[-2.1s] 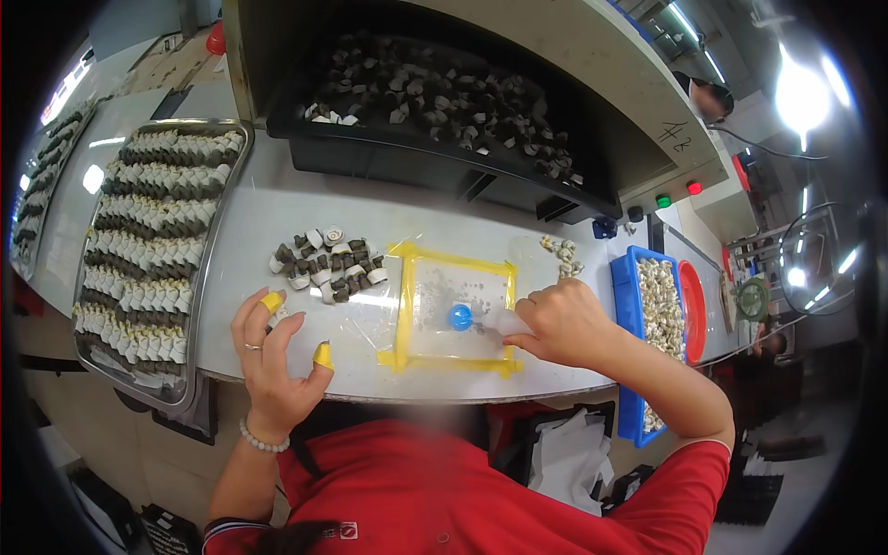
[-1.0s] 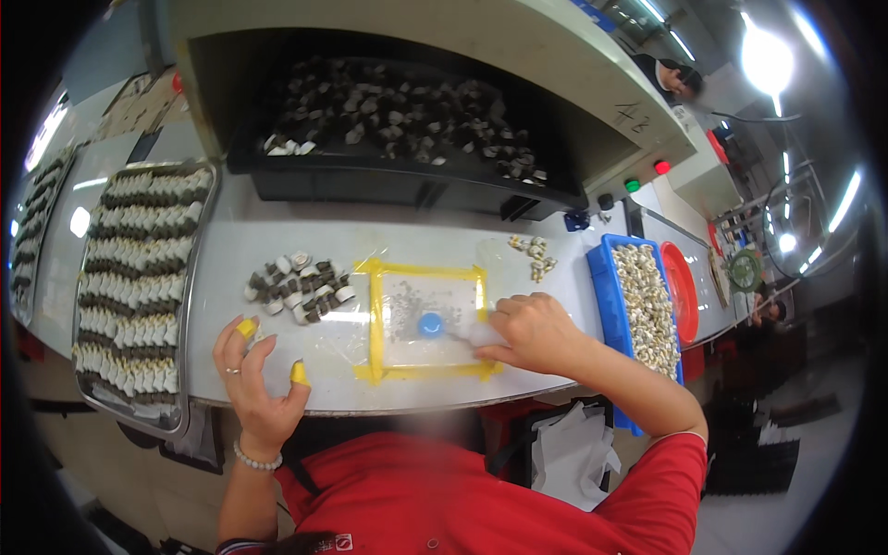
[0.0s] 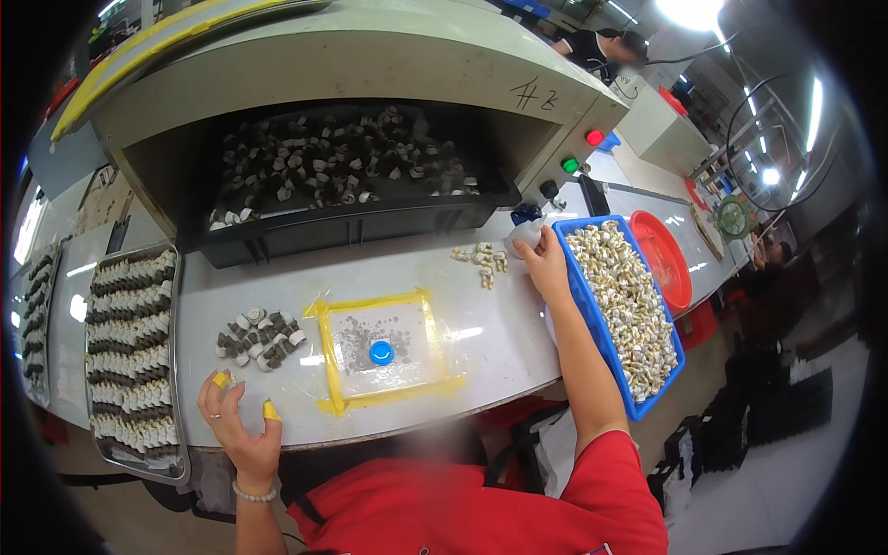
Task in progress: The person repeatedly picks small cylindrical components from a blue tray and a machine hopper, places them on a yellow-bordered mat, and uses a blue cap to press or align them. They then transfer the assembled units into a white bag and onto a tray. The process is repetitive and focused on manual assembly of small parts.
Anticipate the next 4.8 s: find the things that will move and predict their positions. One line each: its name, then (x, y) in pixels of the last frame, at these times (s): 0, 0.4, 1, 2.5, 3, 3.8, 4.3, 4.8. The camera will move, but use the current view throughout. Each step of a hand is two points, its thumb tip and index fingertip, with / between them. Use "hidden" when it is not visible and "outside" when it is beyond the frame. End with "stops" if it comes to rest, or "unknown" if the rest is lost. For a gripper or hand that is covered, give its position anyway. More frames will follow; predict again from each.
white and olive figurine body: hidden hidden hidden (336, 391) (338, 392) (346, 391) (356, 387) (361, 395)
white and gold figurine head: hidden hidden hidden (432, 366) (425, 363) (389, 348) (387, 356) (376, 390)
bunch of small figurine heads: (483, 261) (471, 259) (462, 313) (473, 299) stops
left hand: (262, 412)/(241, 388) (264, 412)/(238, 386) (233, 401)/(212, 375) (343, 399)/(330, 377) (339, 402)/(335, 381) (339, 392)/(344, 375) (352, 395)/(349, 379) (356, 403)/(355, 388)
right hand: (519, 242)/(532, 227) (466, 274)/(476, 244) (471, 320)/(463, 311) (435, 377)/(434, 357) (433, 369)/(423, 353) (400, 357)/(389, 342) (396, 367)/(383, 345) (388, 397)/(372, 376)

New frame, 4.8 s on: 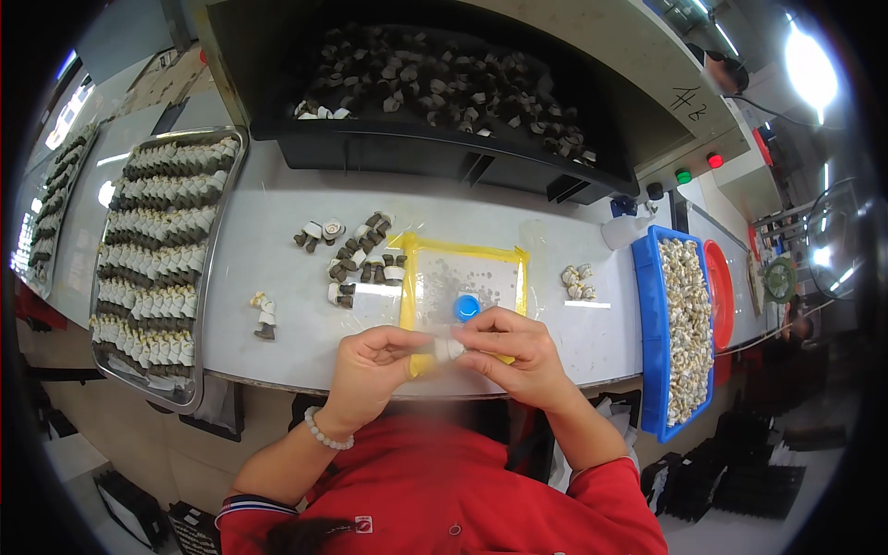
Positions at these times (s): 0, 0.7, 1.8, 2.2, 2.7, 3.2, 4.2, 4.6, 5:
white and olive figurine body: (434, 350) (331, 358) (290, 334) stops
white and olive figurine body: hidden hidden (372, 325) (379, 332) (421, 337) (431, 341) (436, 347) (433, 352) (368, 358)
white and gold figurine head: (455, 348) (338, 337) (304, 316) stops
white and gold figurine head: hidden (588, 288) (506, 318) (501, 327) (498, 328) (472, 306) (456, 343) (451, 346) (378, 344)
left hand: (424, 357)/(426, 339) (323, 376)/(327, 358) (367, 349)/(374, 325) (380, 346)/(383, 314) (425, 359)/(426, 321) (426, 361)/(427, 330) (425, 361)/(431, 335) (431, 365)/(436, 339) (360, 384)/(370, 365)
right hand: (463, 358)/(452, 332) (579, 295)/(585, 286) (514, 340)/(502, 308) (508, 336)/(514, 322) (504, 336)/(500, 315) (480, 318)/(472, 303) (464, 354)/(453, 331) (463, 357)/(451, 336) (594, 299)/(601, 285)

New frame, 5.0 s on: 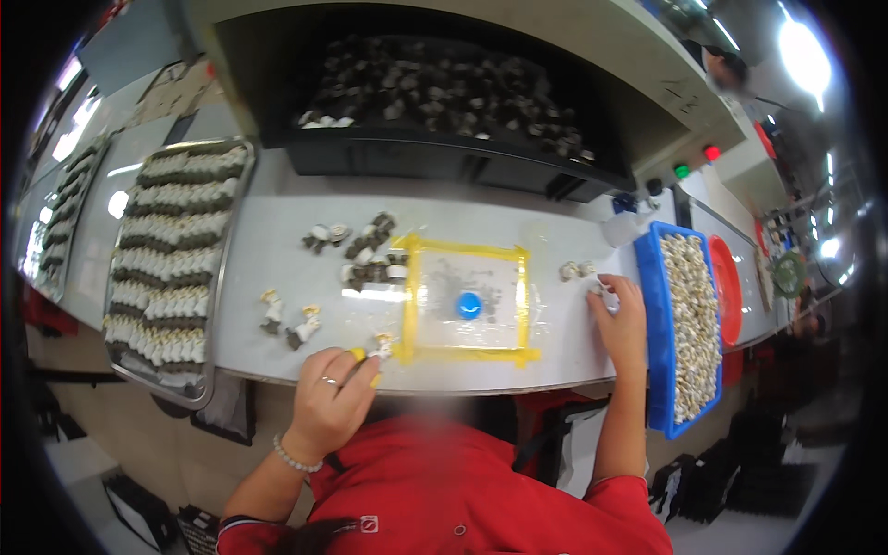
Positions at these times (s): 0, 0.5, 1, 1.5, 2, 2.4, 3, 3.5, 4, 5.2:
white and olive figurine body: (373, 357) (306, 330) stops
white and olive figurine body: hidden hidden hidden (409, 340) (416, 348) (444, 340) (442, 343) (450, 357) (334, 334) (337, 339)
white and gold figurine head: (383, 343) (324, 317) stops
white and gold figurine head: (597, 287) (525, 307) (517, 322) (509, 315) (474, 304) (477, 302) (464, 342) (466, 357) (339, 318) (341, 320)
white and gold figurine head: hidden hidden (568, 270) (568, 270) (568, 270) (568, 270) (568, 270) (568, 270) (556, 275) (505, 320)
left hand: (365, 381)/(374, 363) (312, 362)/(309, 338) (353, 298)/(353, 271) (400, 370)/(422, 348) (416, 366)/(415, 337) (439, 358)/(442, 328) (435, 358)/(435, 338) (441, 373)/(443, 351) (334, 361)/(332, 340) (431, 366)/(435, 330)
right hand: (597, 297)/(603, 283) (536, 318)/(532, 295) (533, 336)/(522, 316) (518, 325)/(512, 306) (488, 312)/(476, 297) (491, 310)/(480, 292) (478, 349)/(461, 328) (488, 362)/(473, 340) (568, 280)/(561, 270) (508, 327)/(507, 301)

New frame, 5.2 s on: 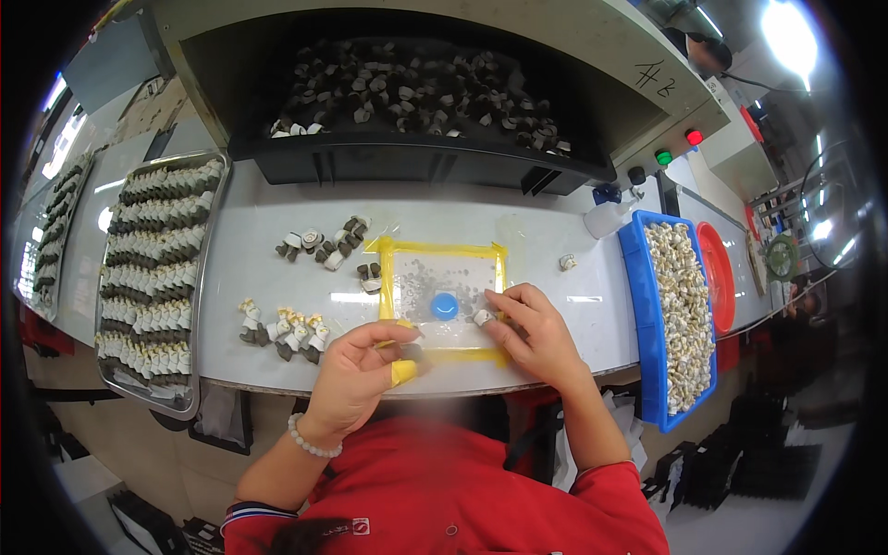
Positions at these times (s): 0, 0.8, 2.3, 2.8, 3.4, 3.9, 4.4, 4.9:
white and olive figurine: (250, 321) (250, 321) (250, 321) (250, 321) (250, 321) (250, 321) (258, 313) (271, 307)
white and olive figurine body: (407, 350) (409, 354) (429, 356) (353, 366) (341, 358) stops
white and gold figurine head: (484, 319) (454, 306) (448, 352) (361, 349) (347, 343) stops
left hand: (408, 369)/(410, 333) (410, 367)/(407, 333) (421, 369)/(425, 346) (353, 389)/(352, 364) (338, 374)/(320, 357) (303, 374)/(265, 334) (271, 360)/(263, 317) (274, 349)/(278, 311)
right hand: (489, 326)/(487, 300) (462, 315)/(455, 299) (455, 361)/(442, 341) (572, 282)/(574, 260) (552, 310)/(554, 287) stops

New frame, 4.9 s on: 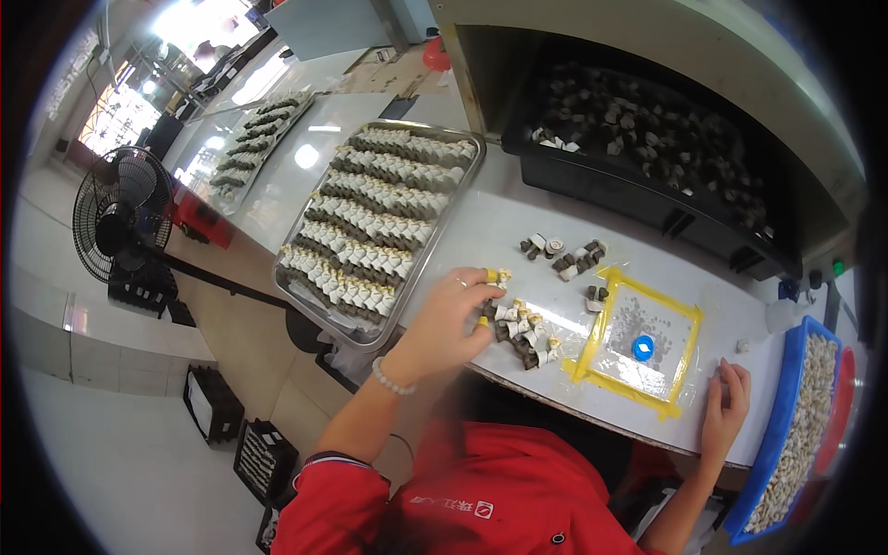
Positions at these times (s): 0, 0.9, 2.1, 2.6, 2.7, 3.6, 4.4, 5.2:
thin white wrapping sheet: hidden hidden (643, 544) (645, 534) (644, 537) (647, 543) outside outside
left hand: (477, 325)/(497, 295) (488, 325)/(500, 288) (584, 451)/(609, 450) (581, 458)/(605, 458) (592, 465)/(612, 468) (609, 503)/(627, 506) (643, 530)/(641, 528) (663, 534)/(659, 533)
right hand: (717, 385)/(722, 365) (715, 382)/(719, 367) (659, 552)/(664, 550) (673, 540)/(673, 543) (671, 542)/(672, 545) (672, 546)/(674, 549) outside outside

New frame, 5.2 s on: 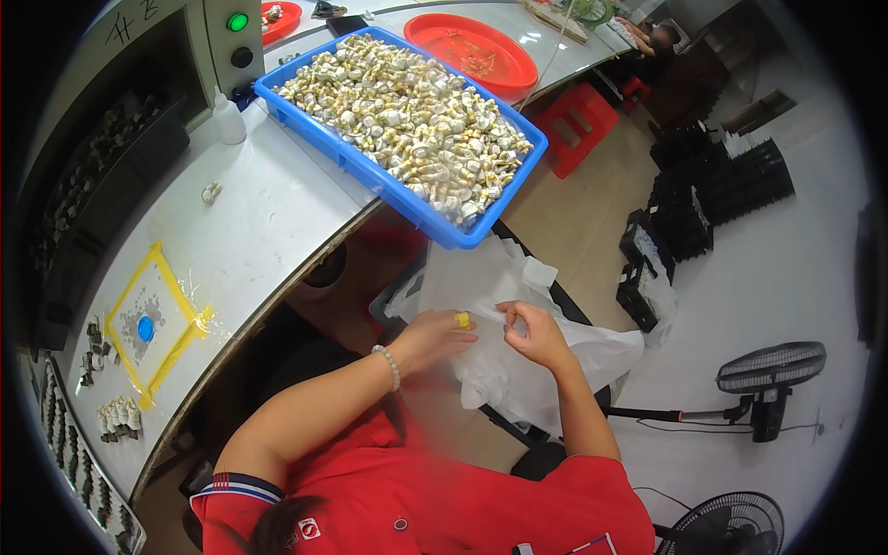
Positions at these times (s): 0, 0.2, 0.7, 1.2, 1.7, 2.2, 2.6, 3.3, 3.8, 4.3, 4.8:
thin white wrapping sheet: (506, 333) (508, 333) (508, 334) (505, 332) (499, 331) (502, 333) (499, 334) (492, 327) (488, 328) (260, 345) (174, 520)
left hand: (463, 317)/(468, 318) (460, 316)/(464, 317) (475, 322)/(478, 323) (468, 322)/(471, 323) (459, 328)/(465, 332) (460, 330)/(464, 334) (454, 329)/(459, 333) (456, 350)/(460, 347) (437, 385)/(441, 374) (156, 428)/(147, 394) unknown
right hand: (510, 329)/(517, 323) (510, 330)/(517, 325) (504, 335)/(510, 329) (493, 335)/(499, 321) (500, 332)/(501, 318) (508, 328)/(511, 322) (502, 327)/(505, 322) (494, 354)/(499, 339) (533, 285)/(533, 280) (484, 311)/(483, 287) (140, 476)/(124, 460)

